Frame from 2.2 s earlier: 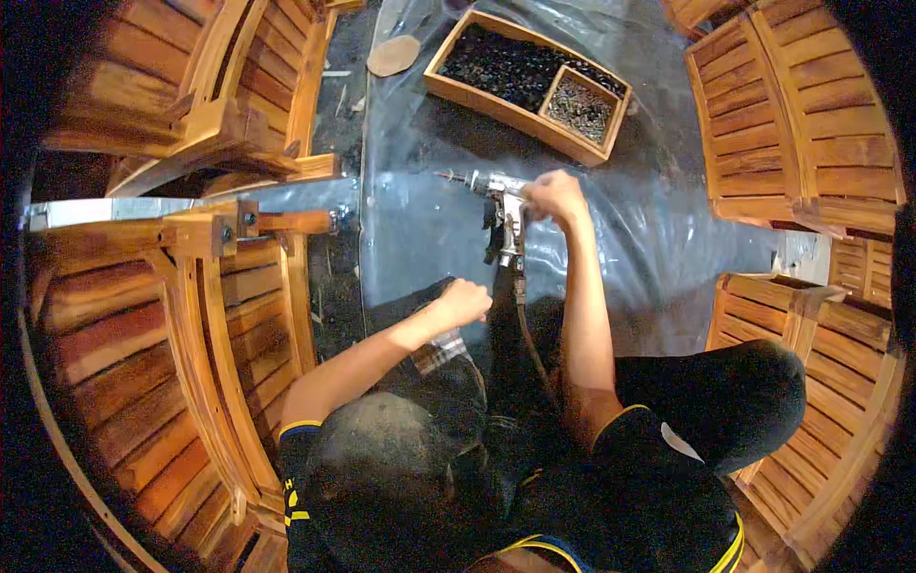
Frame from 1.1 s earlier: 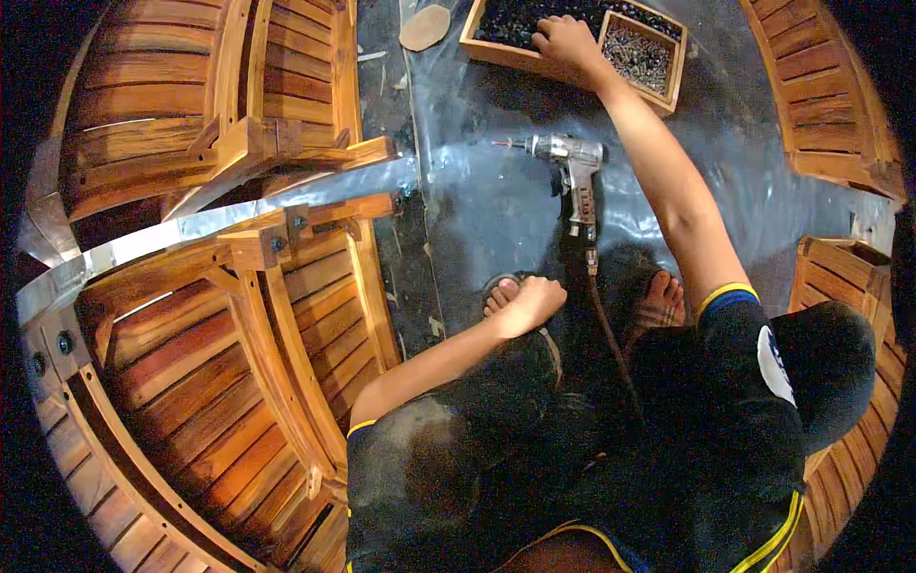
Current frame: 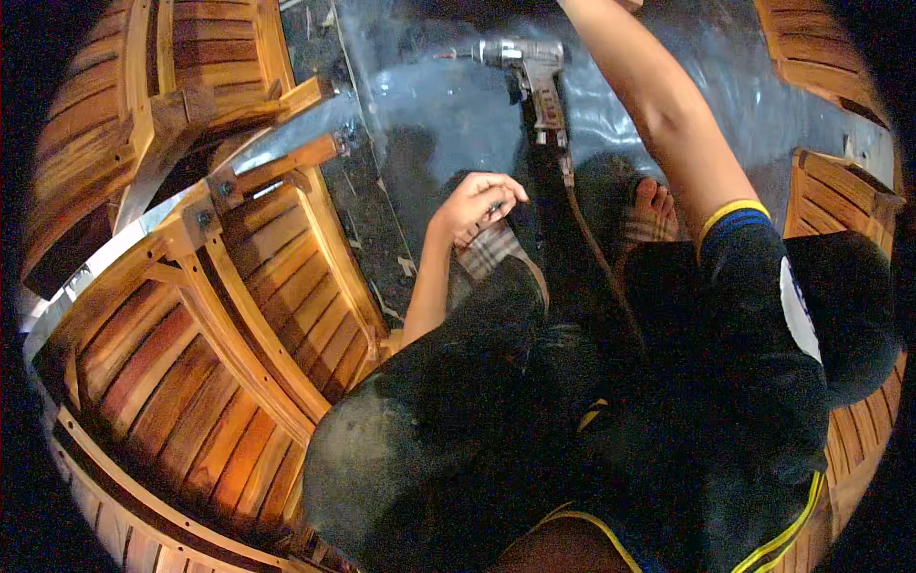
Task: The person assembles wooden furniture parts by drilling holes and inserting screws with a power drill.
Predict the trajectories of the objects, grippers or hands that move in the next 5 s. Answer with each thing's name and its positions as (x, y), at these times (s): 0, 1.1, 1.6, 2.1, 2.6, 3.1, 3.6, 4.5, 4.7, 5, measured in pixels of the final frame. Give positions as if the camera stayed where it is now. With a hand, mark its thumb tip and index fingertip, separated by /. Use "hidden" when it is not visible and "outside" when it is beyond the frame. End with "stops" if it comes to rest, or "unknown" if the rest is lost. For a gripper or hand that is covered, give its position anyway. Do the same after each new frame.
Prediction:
handful of black caps and screws: (495, 209) hidden hidden hidden hidden hidden (460, 218) (445, 199) (429, 202) (439, 195)
left hand: (515, 195)/(523, 201) (553, 250)/(554, 246) (552, 245)/(551, 244) (544, 250)/(546, 247) (554, 245)/(556, 234) (482, 198)/(490, 209) (454, 190)/(471, 198) (431, 175)/(446, 179) (415, 179)/(430, 182) (425, 171)/(442, 174)
right hand: outside outside outside outside (538, 218)/(543, 211) (561, 230)/(546, 227) (556, 255)/(545, 249) (542, 219)/(527, 207) (556, 259)/(536, 256) (553, 260)/(544, 256)

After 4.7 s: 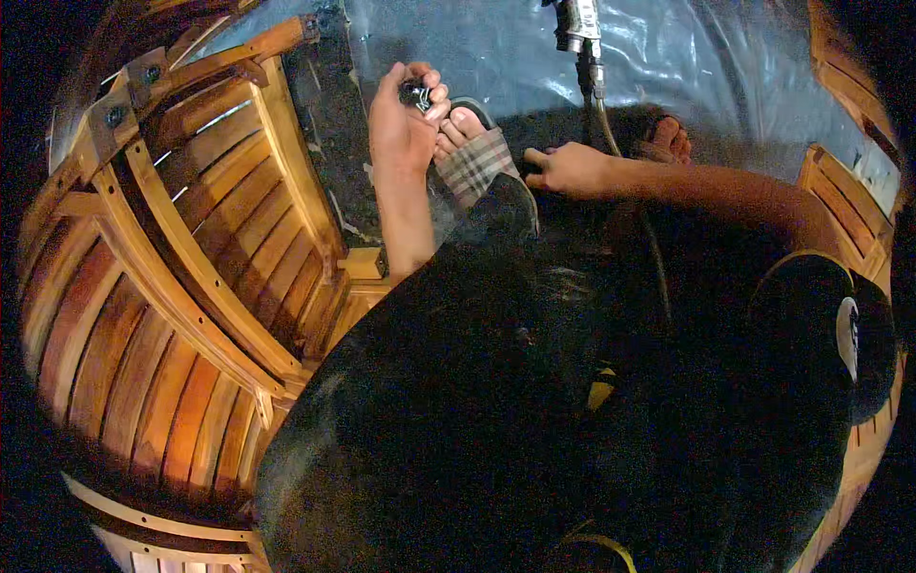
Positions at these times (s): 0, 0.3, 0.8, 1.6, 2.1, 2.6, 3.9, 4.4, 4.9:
silver pneumatic drill: (580, 17) (580, 17) (580, 17) (580, 17) (580, 17) (580, 17) (590, 88) (590, 116) (587, 119)
handful of black caps and screws: (415, 95) (429, 87) (438, 89) (393, 91) (425, 89) (433, 74) (407, 63) (409, 68) (412, 55)
left hand: (401, 66)/(420, 71) (416, 57)/(436, 64) (424, 59)/(447, 68) (381, 62)/(399, 71) (414, 63)/(434, 65) (420, 38)/(433, 53) (397, 29)/(407, 47) (397, 32)/(407, 49) (399, 19)/(409, 36)
right hand: (551, 183)/(529, 177) (546, 185)/(536, 178) (537, 157)/(539, 145) (550, 182)/(540, 174) (547, 154)/(539, 142) outside (580, 111)/(637, 87) (582, 141)/(630, 113) (581, 144)/(626, 116)

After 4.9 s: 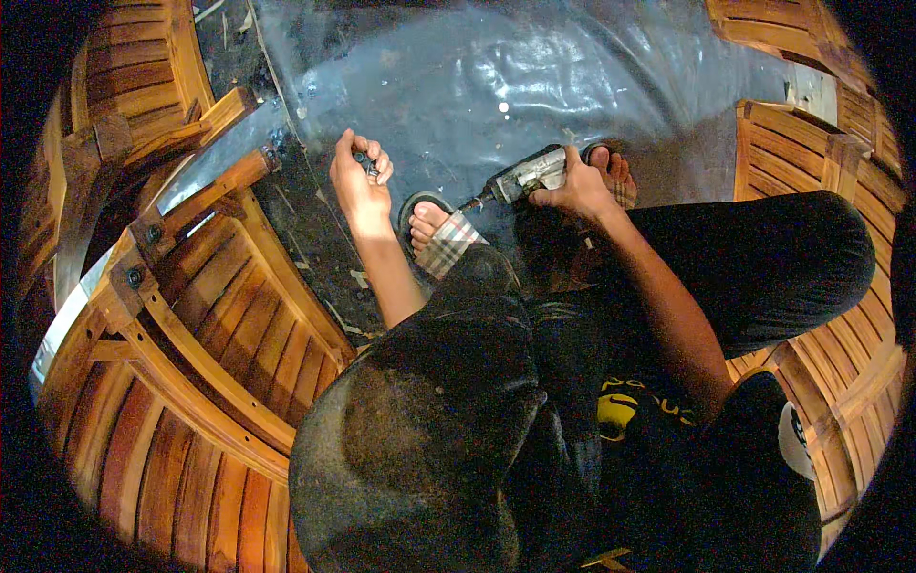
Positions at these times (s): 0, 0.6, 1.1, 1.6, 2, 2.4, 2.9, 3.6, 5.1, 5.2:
silver pneumatic drill: (532, 173) (532, 173) (532, 176) (531, 177) (530, 178) (530, 177) (529, 178) (530, 160) (554, 128) (557, 134)
handful of black caps and screws: (366, 163) (365, 161) (370, 155) (371, 154) (373, 154) (370, 154) (370, 152) (376, 167) (427, 183) (436, 185)
right hand: (534, 197)/(566, 155) (534, 197)/(567, 155) (532, 197)/(565, 163) (531, 196)/(564, 163) (531, 197)/(562, 161) (532, 196)/(562, 159) (532, 196)/(563, 159) (532, 178)/(566, 134) (548, 153)/(595, 122) (550, 158)/(596, 126)

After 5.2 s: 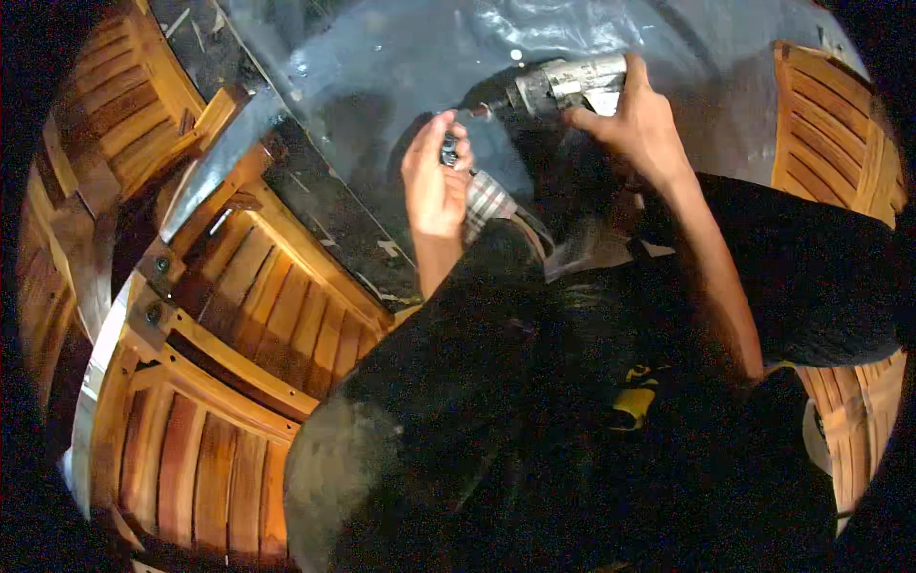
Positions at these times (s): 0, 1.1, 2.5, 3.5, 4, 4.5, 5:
silver pneumatic drill: (577, 83) (579, 111) (584, 112) (570, 132) (562, 135) (571, 137) (562, 134)
handful of black caps and screws: (449, 149) (487, 143) hidden hidden hidden hidden hidden
left hand: (435, 123)/(448, 119) (467, 113)/(481, 106) (486, 154)/(503, 150) (479, 172)/(484, 174) (469, 183)/(481, 178) (464, 179)/(480, 174) (463, 178)/(479, 170)
right hand: (572, 110)/(621, 71) (573, 130)/(620, 100) (590, 142)/(623, 94) (577, 160)/(606, 109) (574, 164)/(601, 118) (571, 163)/(600, 120) (570, 156)/(599, 115)

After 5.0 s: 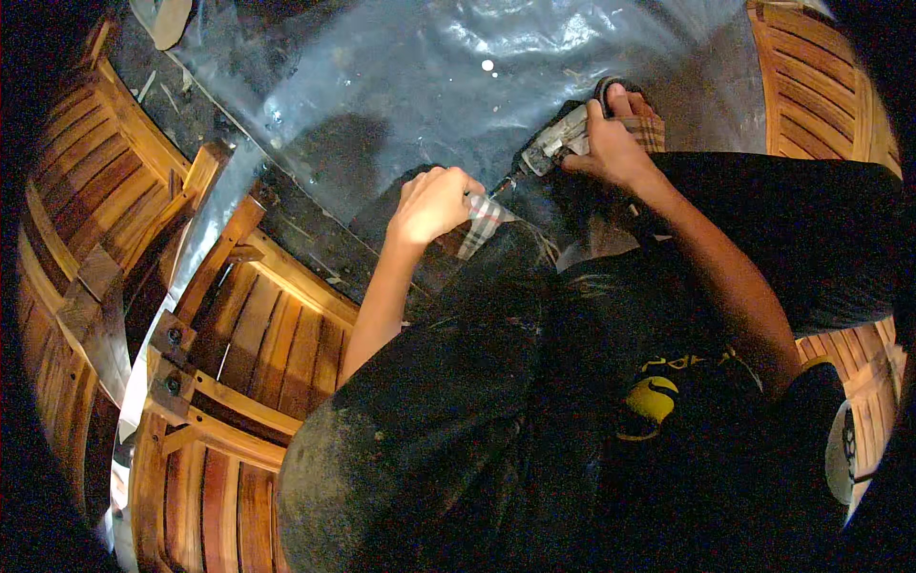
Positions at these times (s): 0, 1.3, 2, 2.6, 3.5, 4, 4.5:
silver pneumatic drill: (558, 140) (551, 62) (579, 143) stops
handful of black caps and screws: hidden hidden (380, 104) (368, 75) (378, 90) (358, 48) (330, 42)
left hand: (464, 199)/(479, 188) (469, 183)/(481, 166) (336, 104)/(372, 64) (322, 81)/(349, 51) (352, 66)/(374, 53) (321, 36)/(354, 12) (314, 12)/outside
right hand: (569, 161)/(593, 114) (559, 81)/(595, 54) outside unknown

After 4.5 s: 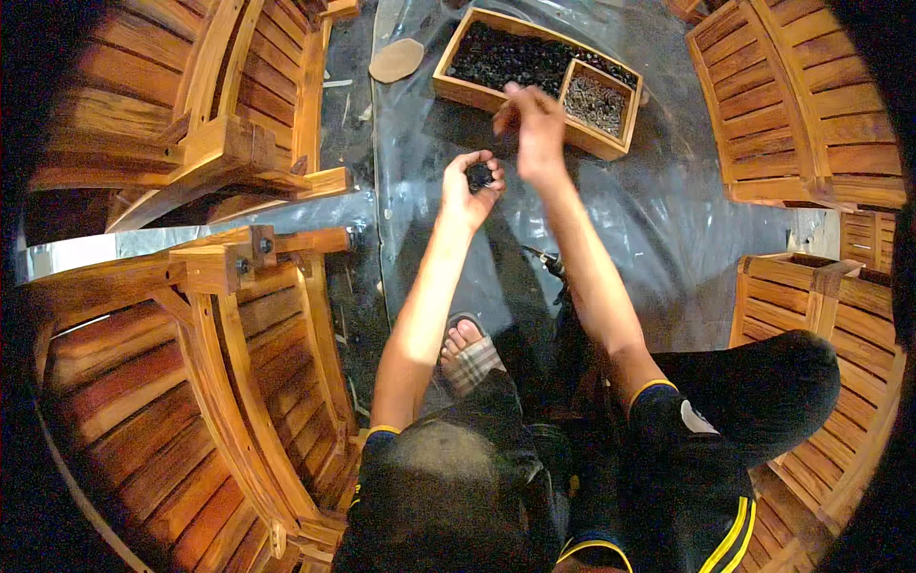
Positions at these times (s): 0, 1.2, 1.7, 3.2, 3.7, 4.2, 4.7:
handful of black caps and screws: (478, 176) (527, 179) (539, 184) (530, 195) (520, 187) (501, 190) (514, 193)
handful of silver screws: hidden hidden (614, 98) (593, 99) (624, 99) hidden hidden
left hand: (485, 151)/(496, 149) (520, 158)/(545, 152) (532, 164)/(558, 159) (525, 175)/(549, 168) (515, 166)/(536, 158) (499, 171)/(517, 161) (510, 173)/(530, 165)
right hand: (531, 87)/(528, 108) (607, 73)/(600, 82) (628, 73)/(622, 86) (591, 90)/(601, 105) (631, 82)/(621, 83) (597, 89)/(599, 89) (586, 95)/(596, 102)

